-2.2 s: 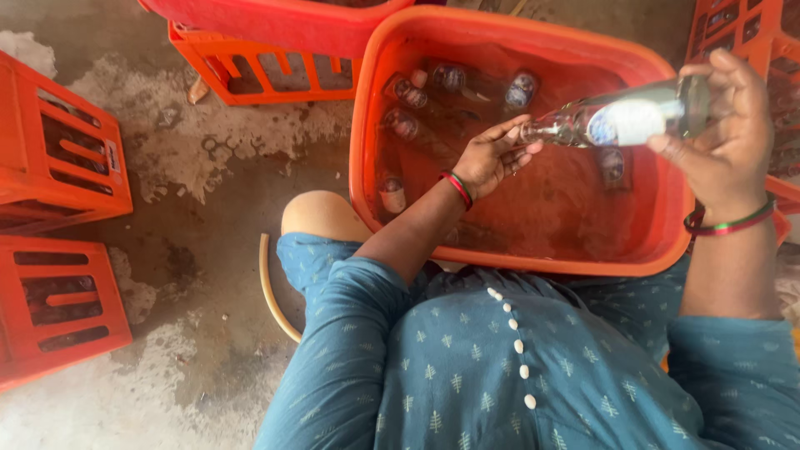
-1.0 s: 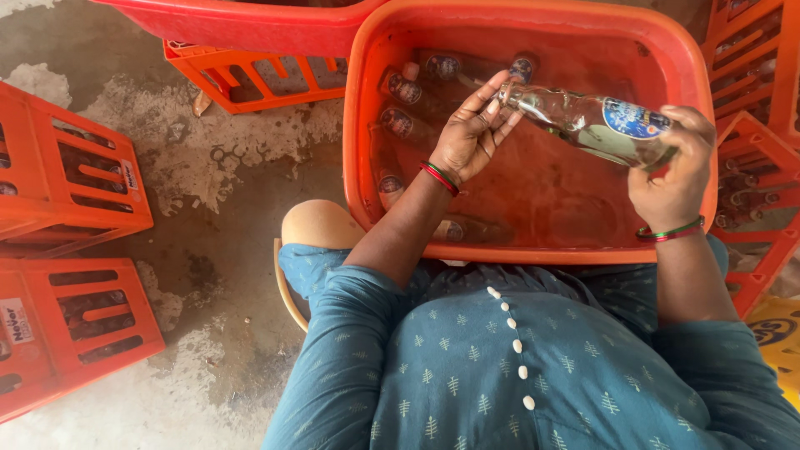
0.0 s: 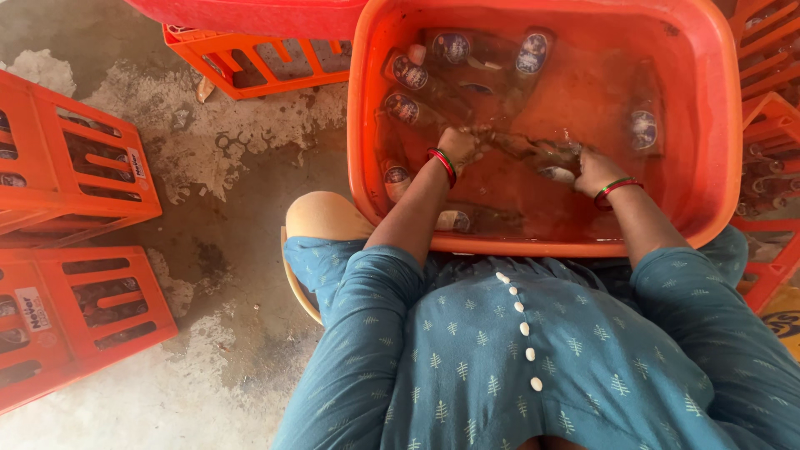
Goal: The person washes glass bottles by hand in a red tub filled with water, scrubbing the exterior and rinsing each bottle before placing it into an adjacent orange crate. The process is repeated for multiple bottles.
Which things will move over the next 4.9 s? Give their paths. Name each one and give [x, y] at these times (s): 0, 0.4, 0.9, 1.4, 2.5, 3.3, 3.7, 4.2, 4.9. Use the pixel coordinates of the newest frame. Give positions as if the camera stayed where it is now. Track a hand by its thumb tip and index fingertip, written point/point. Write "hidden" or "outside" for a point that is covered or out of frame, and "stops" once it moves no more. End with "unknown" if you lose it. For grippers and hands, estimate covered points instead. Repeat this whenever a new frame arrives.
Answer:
clear glass bottle with blue label: [535, 153] [552, 144] [565, 129] [564, 119] [584, 117] [560, 116] [597, 138] [572, 137] [651, 102]
left hand: [478, 135]/[485, 125] [494, 121]/[493, 119] [509, 103]/[517, 80] [479, 96]/[488, 96] [518, 174]/[504, 137] [544, 180]/[515, 119] [565, 192]/[552, 117] [573, 169]/[586, 94] [612, 126]/[635, 73]
right hand: [572, 182]/[569, 146] [582, 180]/[584, 128] [565, 178]/[576, 140] [596, 162]/[606, 97] [639, 150]/[635, 94] [595, 139]/[592, 114] [650, 99]/[662, 114] [605, 133]/[583, 146] [748, 132]/[710, 124]

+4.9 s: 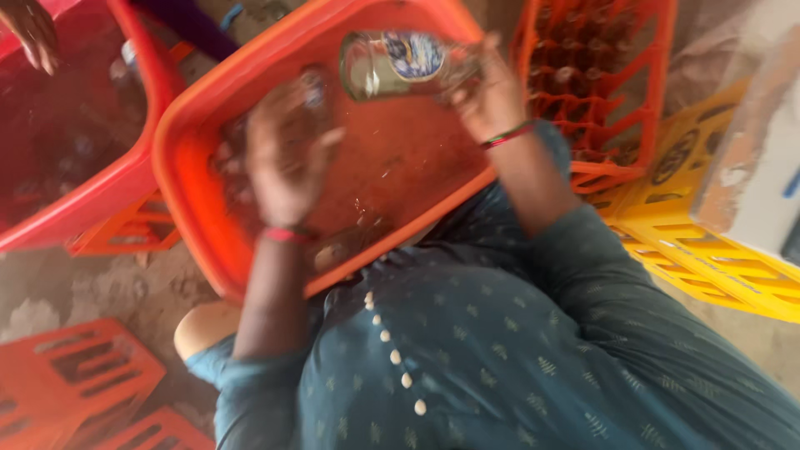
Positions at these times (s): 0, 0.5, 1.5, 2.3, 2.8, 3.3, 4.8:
clear glass bottle with blue label: [410, 65] [583, 104] hidden hidden hidden hidden hidden
clear glass bottle with blue label: hidden hidden hidden [272, 267] [286, 201] [324, 156] [363, 134]
left hand: [337, 133]/[302, 96] [289, 249]/[274, 230] [279, 250]/[257, 240] [286, 248]/[264, 244] [302, 188]/[209, 175] [275, 152]/[268, 150] [301, 151]/[302, 144]
right hand: [497, 40]/[471, 49] [594, 88]/[617, 74] [503, 132]/[499, 123] [496, 59]/[496, 48] [351, 180]/[340, 159] [370, 138]/[370, 123] [395, 98]/[385, 116]

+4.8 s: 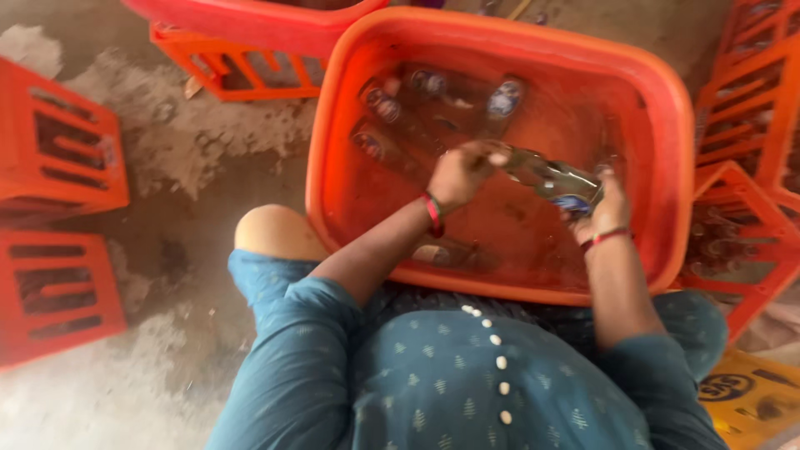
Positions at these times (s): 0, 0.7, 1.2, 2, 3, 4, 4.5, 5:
clear glass bottle with blue label: [554, 180] [536, 179] [524, 183] [533, 175] [537, 178] [534, 184] [552, 186] [550, 186]
left hand: [494, 150]/[494, 143] [476, 140]/[481, 138] [473, 140]/[470, 144] [482, 139]/[477, 137] [482, 127]/[477, 122] [480, 125]/[486, 126] [488, 141]/[495, 143] [488, 151]/[502, 147]
right hand: [605, 175]/[576, 179] [598, 172]/[577, 180] [593, 187]/[586, 177] [577, 177]/[563, 174] [597, 171]/[573, 168] [587, 206]/[584, 195] [599, 198]/[599, 188] [622, 190]/[604, 186]

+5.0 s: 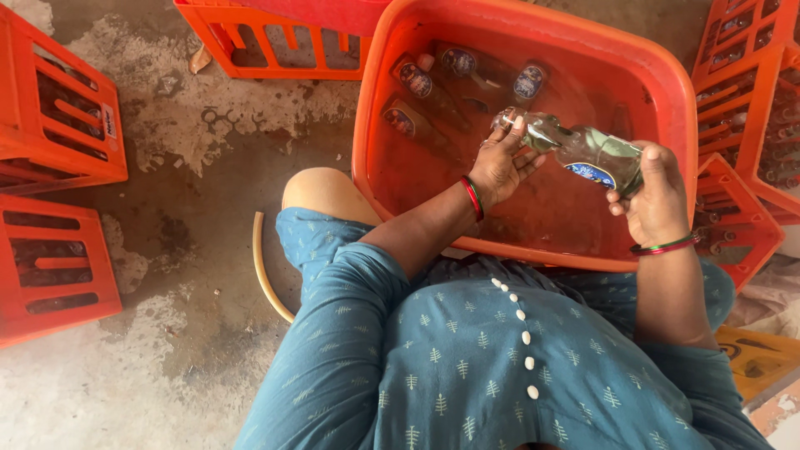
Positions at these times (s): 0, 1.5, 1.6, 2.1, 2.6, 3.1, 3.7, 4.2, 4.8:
left hand: [519, 118]/[527, 118] [515, 115]/[517, 129] [515, 117]/[518, 128] [513, 118]/[515, 133] [511, 126]/[516, 135] [514, 125]/[518, 136] [513, 125]/[516, 137] [518, 119]/[522, 130] [517, 126]/[526, 136]
right hand: [657, 146]/[635, 147] [659, 142]/[634, 138] [658, 140]/[633, 137] [655, 140]/[633, 138] [636, 154]/[623, 147] [634, 160]/[627, 149] [631, 159]/[626, 148] [636, 152]/[632, 139] [645, 146]/[646, 137]

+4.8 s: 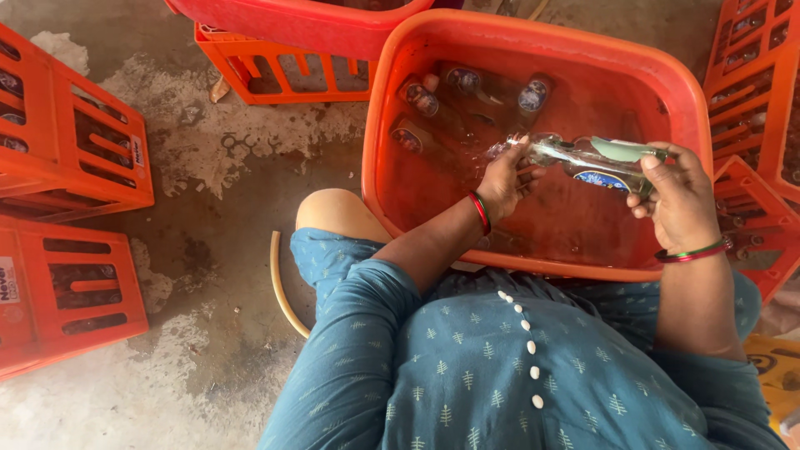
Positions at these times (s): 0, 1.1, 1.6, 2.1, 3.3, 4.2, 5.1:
clear glass bottle with blue label: [592, 161] [566, 162] [544, 185] [540, 180] [570, 169] [569, 164] [541, 170]
left hand: [522, 141]/[532, 150] [511, 138]/[512, 145] [510, 176]/[504, 164] [509, 177]/[501, 169] [501, 140]/[506, 145] [494, 137]/[505, 147] [490, 131]/[501, 143]
right hand: [650, 159]/[652, 149] [619, 161]/[608, 160] [579, 180]/[568, 181] [580, 178]/[565, 178] [620, 169]/[621, 162] [626, 160]/[625, 148] [585, 175]/[588, 146]

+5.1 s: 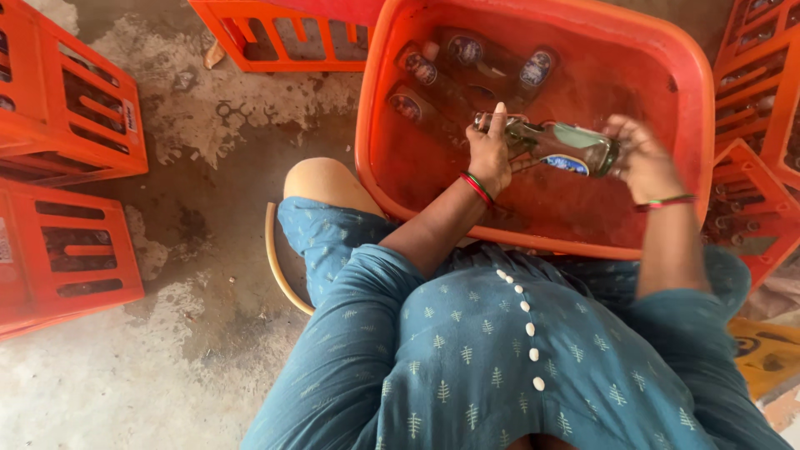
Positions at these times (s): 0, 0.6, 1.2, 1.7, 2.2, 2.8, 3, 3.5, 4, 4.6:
clear glass bottle with blue label: [552, 145] [586, 149] [575, 160] [599, 132] [627, 102] [549, 174] [570, 188] [686, 161] [767, 262] [689, 258]
left hand: [501, 104]/[511, 116] [508, 94]/[526, 114] [518, 120]/[521, 134] [507, 150]/[508, 155] [536, 158]/[531, 146] [570, 191]/[583, 192] [591, 198]/[617, 207] [617, 167]/[619, 181] [472, 166]/[466, 162] [425, 158]/[415, 143]
right hand: [598, 151]/[603, 120] [614, 139]/[570, 139] [568, 165]/[562, 140] [607, 165]/[589, 117] [598, 144]/[662, 74] [570, 142]/[567, 137] [557, 134]/[543, 136] [796, 130]/[780, 115] outside [686, 258]/[709, 247]

